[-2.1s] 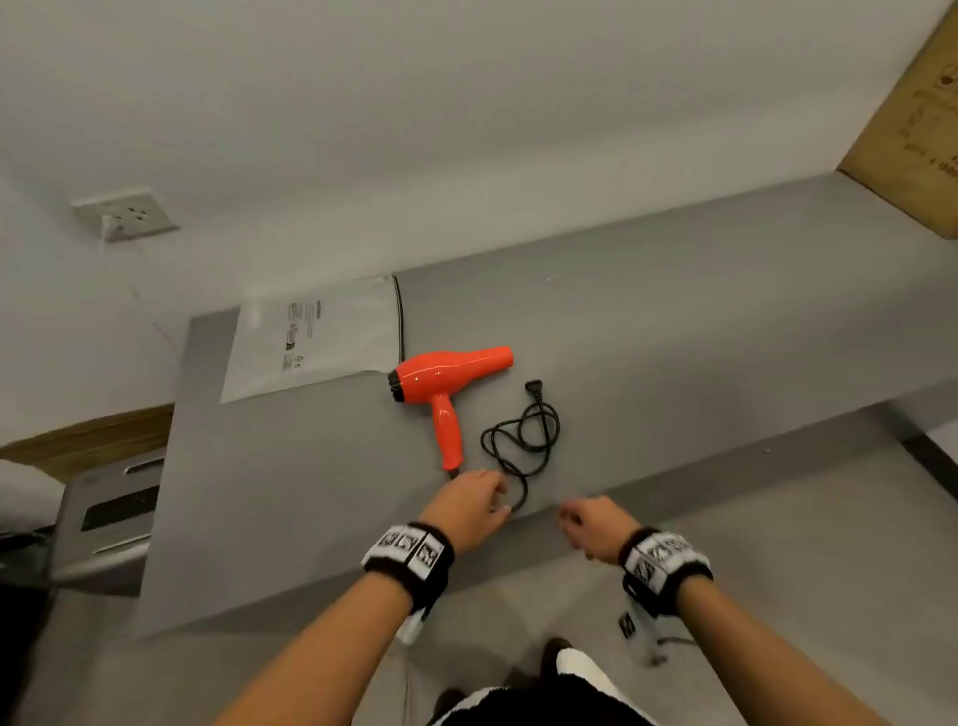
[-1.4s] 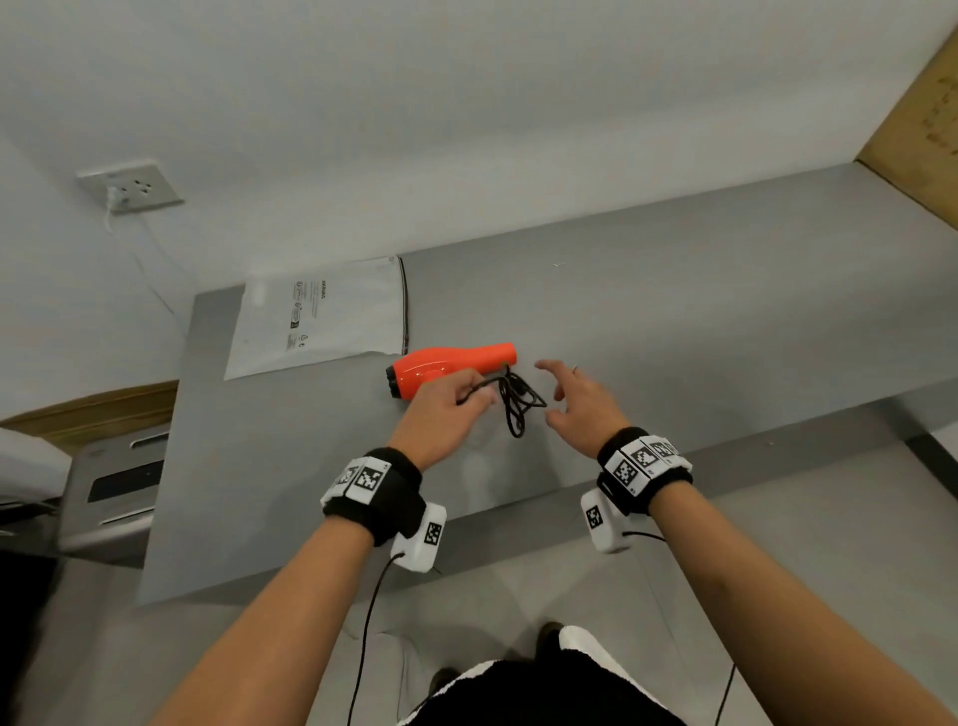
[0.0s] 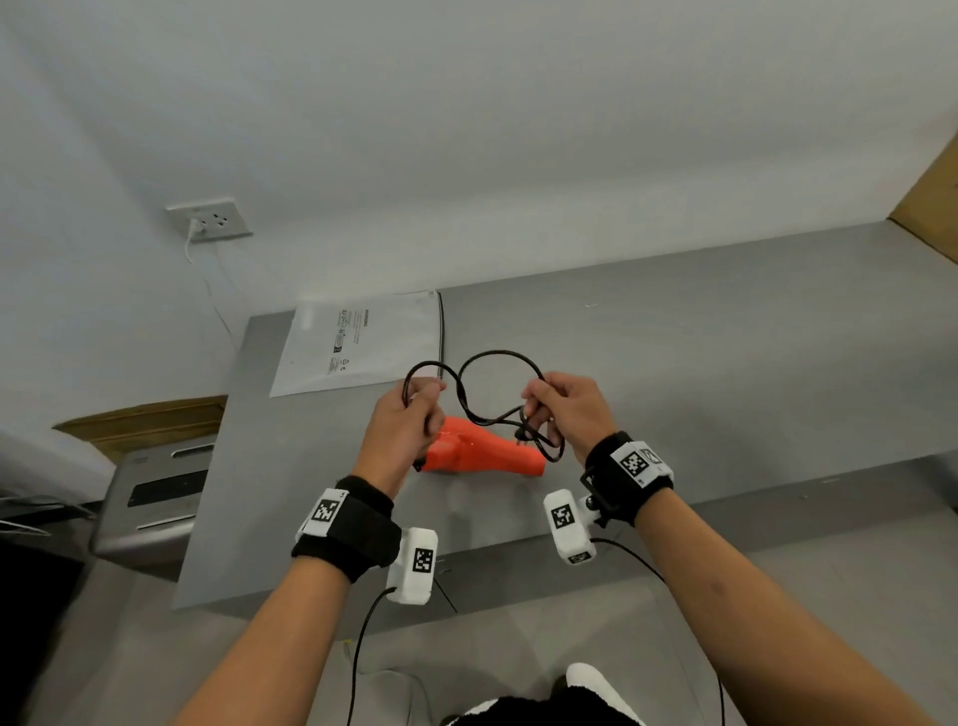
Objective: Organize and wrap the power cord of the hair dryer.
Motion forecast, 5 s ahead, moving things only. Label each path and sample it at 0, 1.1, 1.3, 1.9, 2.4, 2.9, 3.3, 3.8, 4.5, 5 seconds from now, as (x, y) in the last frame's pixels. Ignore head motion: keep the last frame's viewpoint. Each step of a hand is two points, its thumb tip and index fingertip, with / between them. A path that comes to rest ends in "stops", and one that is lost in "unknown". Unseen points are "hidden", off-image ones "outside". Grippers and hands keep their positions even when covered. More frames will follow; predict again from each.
orange hair dryer: (472, 451) (448, 453) (453, 459) (437, 482) (400, 524) (326, 467) (410, 497) (443, 473) (441, 478) (453, 480)
black power cord: (482, 404) (456, 397) (460, 405) (431, 423) (470, 350) (434, 386) (430, 398) (422, 310) (436, 389) (499, 424)
left hand: (432, 388)/(444, 388) (365, 396)/(384, 397) (392, 391)/(409, 383) (363, 361)/(374, 365) (311, 360)/(331, 360) (257, 341)/(282, 337) (341, 349)/(370, 340) (390, 371)/(414, 391) (417, 349)/(444, 358) (443, 361)/(423, 406)
right hand: (536, 387)/(526, 401) (634, 395)/(621, 404) (604, 406)/(593, 404) (475, 441)/(462, 446) (566, 359)/(576, 377) (610, 393)/(613, 399) (424, 372)/(418, 329) (451, 317)/(457, 343) (444, 382)/(444, 381) (438, 369)/(444, 391)

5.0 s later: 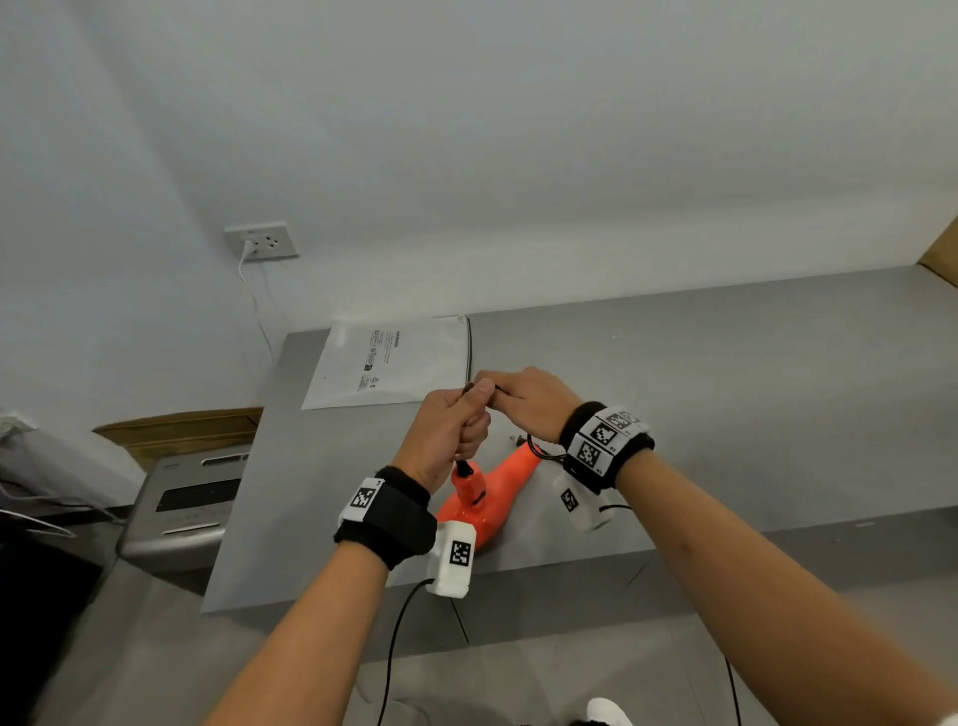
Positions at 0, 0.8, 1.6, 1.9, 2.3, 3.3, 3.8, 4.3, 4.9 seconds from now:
orange hair dryer: (488, 497) (477, 506) (489, 530) (491, 531) (495, 511) (482, 528) (481, 524) (469, 518) (474, 513)
black power cord: (533, 445) (453, 393) (497, 392) (498, 393) (484, 395) (474, 409) (458, 406) (471, 398) (474, 397)
left hand: (485, 380)/(465, 421) (465, 388)/(472, 363) (480, 387)/(484, 413) (487, 383)/(475, 422) (462, 367)/(462, 411) (464, 356)/(472, 408) (441, 346)/(444, 404) (473, 397)/(461, 429) (464, 376)/(457, 409)
right hand: (479, 388)/(483, 410) (473, 453)/(489, 458) (503, 400)/(480, 387) (482, 411)/(478, 411) (473, 393)/(488, 419) (492, 412)/(465, 380) (462, 421)/(471, 414) (485, 400)/(493, 418) (478, 399)/(496, 416)

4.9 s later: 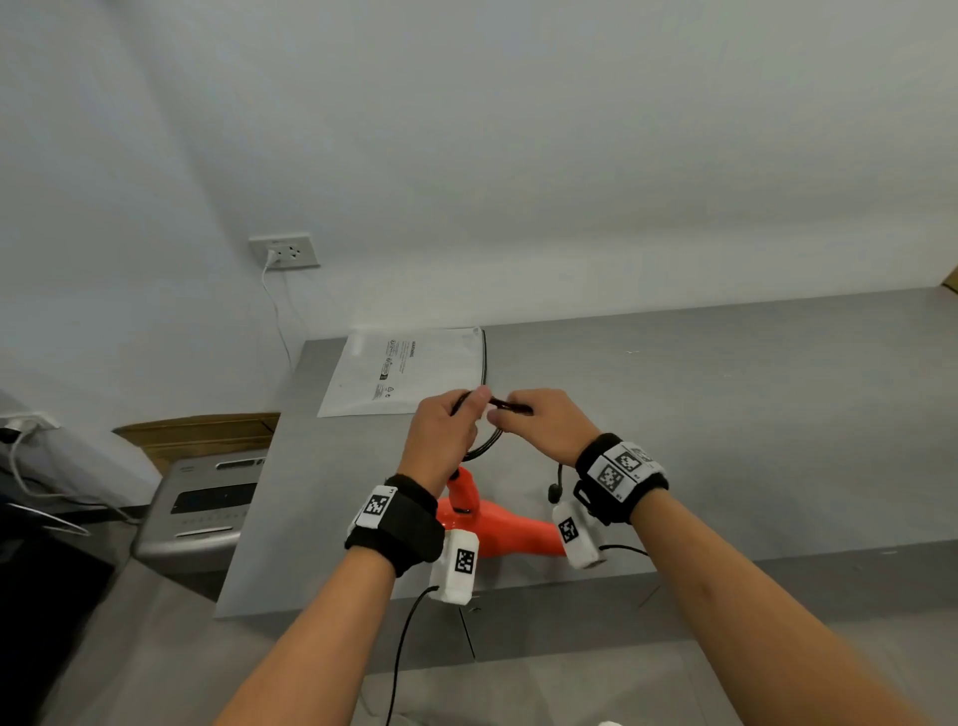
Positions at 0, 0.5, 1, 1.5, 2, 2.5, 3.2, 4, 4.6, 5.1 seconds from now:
black power cord: (493, 412) (482, 412) (494, 405) (497, 407) (508, 409) (484, 414) (500, 405) (513, 405) (472, 413) (463, 412)
left hand: (484, 390)/(476, 423) (463, 384)/(447, 416) (467, 372)/(474, 400) (472, 374)/(483, 404) (485, 379)/(497, 414) (459, 372)/(447, 407) (475, 373)/(472, 403) (488, 375)/(496, 416) (439, 364)/(450, 390) (425, 367)/(445, 380)
right hand: (496, 413)/(514, 431) (561, 489)/(559, 497) (529, 391)/(523, 394) (515, 381)/(509, 383) (492, 423)/(486, 404) (548, 467)/(555, 488) (543, 395)/(533, 406) (507, 417)/(517, 397) (524, 533)/(540, 555) (581, 495)/(592, 520)

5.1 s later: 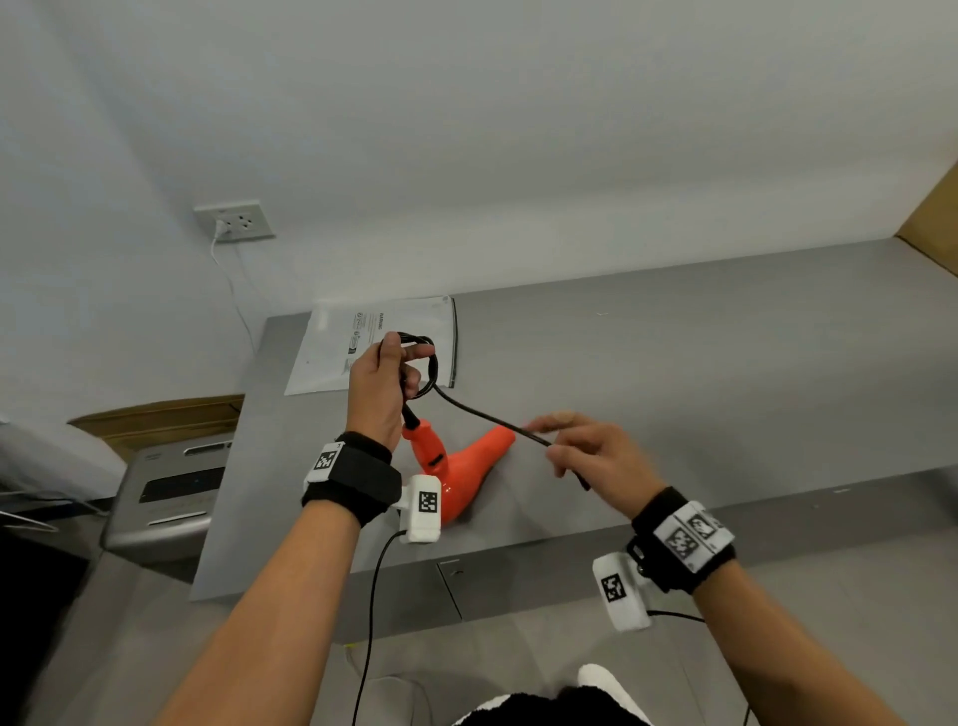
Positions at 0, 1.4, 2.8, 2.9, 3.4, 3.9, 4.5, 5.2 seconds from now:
orange hair dryer: (458, 476) (470, 474) (459, 459) (466, 456) (468, 461) (473, 464) stops
black power cord: (430, 379) (468, 378) (472, 352) (474, 353) (486, 338) (484, 338) (480, 347) (463, 345)
left hand: (389, 335)/(410, 348) (456, 369)/(458, 366) (353, 362)/(351, 354) (358, 352)/(365, 348) (455, 340)/(466, 333) (491, 338)/(469, 356) (455, 333)/(471, 307) (461, 324)/(457, 274)
right hand: (551, 454)/(563, 477) (489, 355)/(498, 362) (496, 332)/(488, 340) (496, 330)/(479, 338) (489, 310)/(481, 316) (490, 312)/(486, 313) (491, 333)/(480, 318) (486, 347)/(488, 305)

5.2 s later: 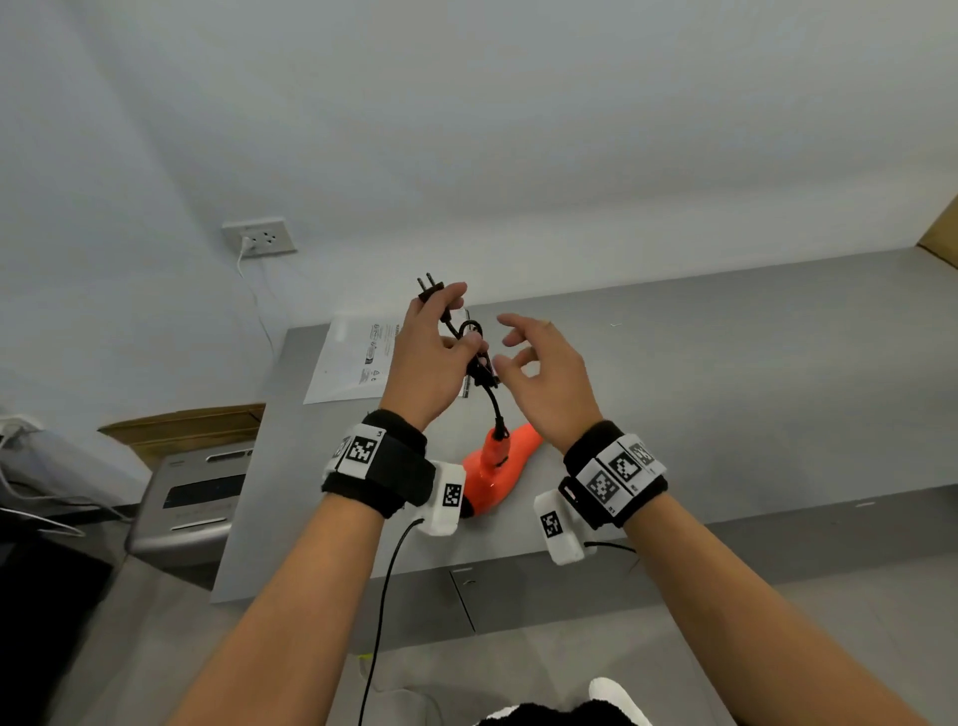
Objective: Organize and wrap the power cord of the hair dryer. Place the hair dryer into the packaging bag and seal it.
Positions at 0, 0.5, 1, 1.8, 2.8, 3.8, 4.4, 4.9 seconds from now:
orange hair dryer: (491, 472) (519, 471) (538, 454) (538, 449) (517, 471) stops
black power cord: (476, 353) (557, 381) (615, 447) (587, 447) (613, 451) stops
translucent white zip bag: (364, 356) (364, 356) (364, 356) (364, 356) hidden hidden (467, 441) (453, 456)
left hand: (474, 333)/(470, 285) (523, 400)/(523, 335) (532, 499)/(525, 454) (535, 490)/(527, 446) unknown
right hand: (499, 356)/(500, 315) (569, 361)/(549, 345) (623, 430)/(613, 423) (594, 459)/(592, 441) unknown

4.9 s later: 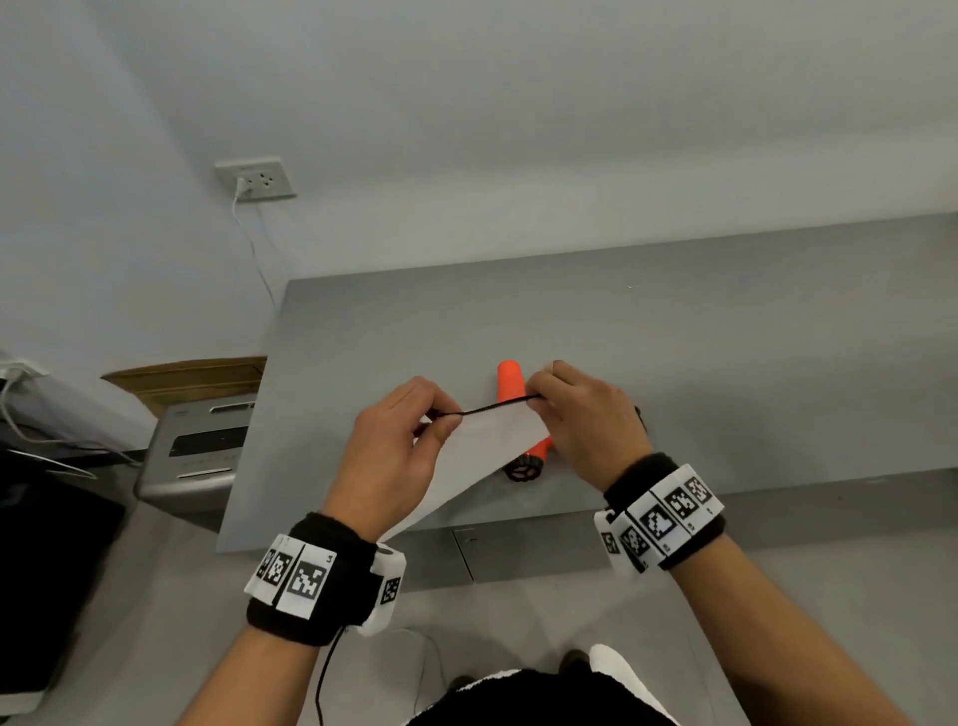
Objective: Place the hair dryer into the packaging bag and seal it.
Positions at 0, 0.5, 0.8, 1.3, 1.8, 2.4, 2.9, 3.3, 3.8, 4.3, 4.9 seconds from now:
orange hair dryer: (536, 445) (536, 445) (536, 445) (536, 445) (536, 445) (536, 445) (536, 445) (536, 445) (538, 440) (509, 518) (515, 404)
black power cord: (639, 418) (639, 418) (639, 418) (639, 418) (639, 418) (639, 418) (639, 418) (606, 410) (595, 432) (578, 478) hidden
translucent white zip bag: (472, 448) (484, 451) (505, 429) (500, 457) (493, 494) (487, 477) (447, 404) (446, 419) (429, 412) (416, 395) (489, 389)
left hand: (451, 416)/(453, 419) (508, 409)/(499, 410) (504, 431)/(496, 443) (510, 416)/(515, 430) (521, 436)/(521, 433) (518, 438)/(506, 442) (469, 385)/(466, 385) (475, 410)/(473, 413) (435, 396)/(435, 400) (457, 403)/(455, 406) (526, 443)/(528, 443)
right hand: (536, 400)/(536, 401) (546, 389)/(542, 389) (569, 390)/(565, 389) (512, 394)/(520, 422) (523, 408)/(513, 429) (518, 422)/(512, 444) (558, 419)/(551, 422) (575, 465)/(580, 425) (602, 475)/(606, 460) (598, 534)/(597, 506) (544, 469)/(552, 461)

